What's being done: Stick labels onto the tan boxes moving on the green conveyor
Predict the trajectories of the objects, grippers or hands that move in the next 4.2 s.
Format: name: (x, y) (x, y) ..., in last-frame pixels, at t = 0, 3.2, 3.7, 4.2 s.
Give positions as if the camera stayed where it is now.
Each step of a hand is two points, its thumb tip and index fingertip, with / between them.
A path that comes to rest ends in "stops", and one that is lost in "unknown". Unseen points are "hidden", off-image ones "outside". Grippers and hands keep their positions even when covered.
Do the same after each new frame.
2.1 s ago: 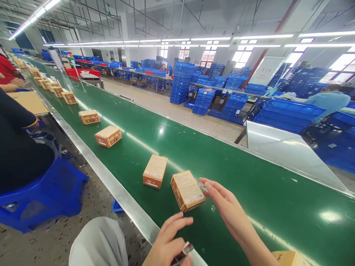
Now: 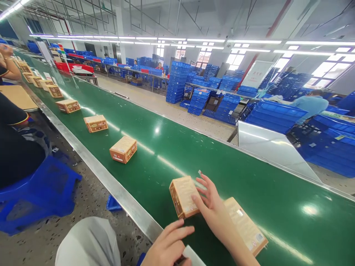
white label sheet: (192, 257) hidden hidden (135, 262)
tan box: (185, 196) (275, 252) hidden hidden

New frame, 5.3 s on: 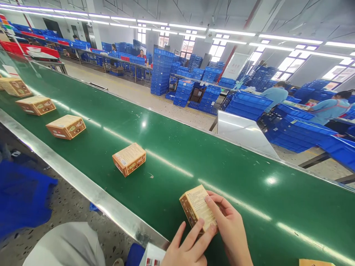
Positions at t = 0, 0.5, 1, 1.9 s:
white label sheet: (154, 257) (163, 258) (172, 260) (160, 255)
tan box: (199, 208) (215, 221) stops
tan box: (129, 159) (129, 159) (129, 159) (159, 188)
right hand: (207, 195)/(205, 202) (226, 203)/(225, 200) (179, 244)/(170, 241) (163, 180)/(169, 156)

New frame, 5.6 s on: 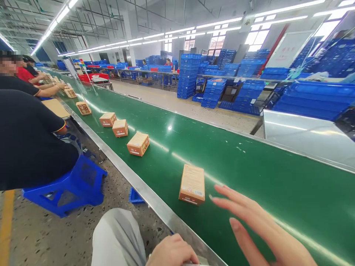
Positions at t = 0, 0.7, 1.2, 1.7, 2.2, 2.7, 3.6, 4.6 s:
white label sheet: (194, 263) (206, 253) outside (188, 259) outside outside hidden (232, 265)
tan box: (192, 184) (208, 193) (219, 203) (235, 215) (265, 234) (265, 234) (265, 234) hidden
tan box: (138, 143) (138, 143) (138, 143) (138, 143) (138, 143) (138, 143) (188, 179) (213, 196)
left hand: outside (196, 250)/(201, 250) outside outside outside (190, 259)/outside (200, 264)/(196, 259) outside/(213, 259)
right hand: (234, 224)/(217, 205) (222, 183)/(213, 181) (229, 193)/(225, 193) (243, 200)/(247, 203) outside/(215, 252) (218, 251)/(205, 251) (198, 175)/(199, 166) (218, 183)/(218, 190)

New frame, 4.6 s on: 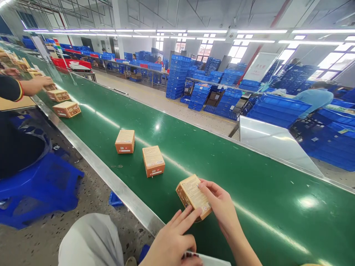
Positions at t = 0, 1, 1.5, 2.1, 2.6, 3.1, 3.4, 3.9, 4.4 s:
white label sheet: (208, 260) (192, 261) (189, 260) (204, 247) (213, 256) outside outside (198, 261) (206, 259)
tan box: (194, 197) outside stops
tan box: (154, 160) (154, 160) (154, 160) (192, 189) (205, 199) (217, 208) outside stops
tan box: (125, 141) (125, 141) (125, 141) (125, 141) (125, 141) (125, 141) (125, 141) (125, 141) (200, 192)
left hand: outside/(192, 257) (175, 264)/(183, 262) (177, 249)/(182, 255) (186, 237)/(195, 242) (193, 247)/(205, 251) (210, 263)/(217, 265) outside/(216, 265) (190, 246)/(186, 253) (187, 243)/(189, 248)
right hand: (199, 183)/(199, 189) (204, 243)/(192, 244) (198, 240)/(193, 255) (198, 173)/(196, 177) (209, 183)/(207, 188) (220, 192)/(221, 198) (234, 198)/(234, 192) (207, 238)/(198, 240) (217, 212)/(216, 217)

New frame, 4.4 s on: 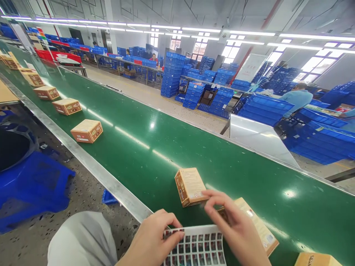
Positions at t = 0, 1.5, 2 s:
white label sheet: (195, 247) (198, 258) (184, 256)
tan box: (191, 186) (230, 212) (230, 212)
left hand: (178, 233)/(180, 238) (191, 249)/(190, 253) (179, 236)/(175, 249)
right hand: (205, 203)/(205, 208) (203, 233)/(197, 229) (192, 236)/(186, 242)

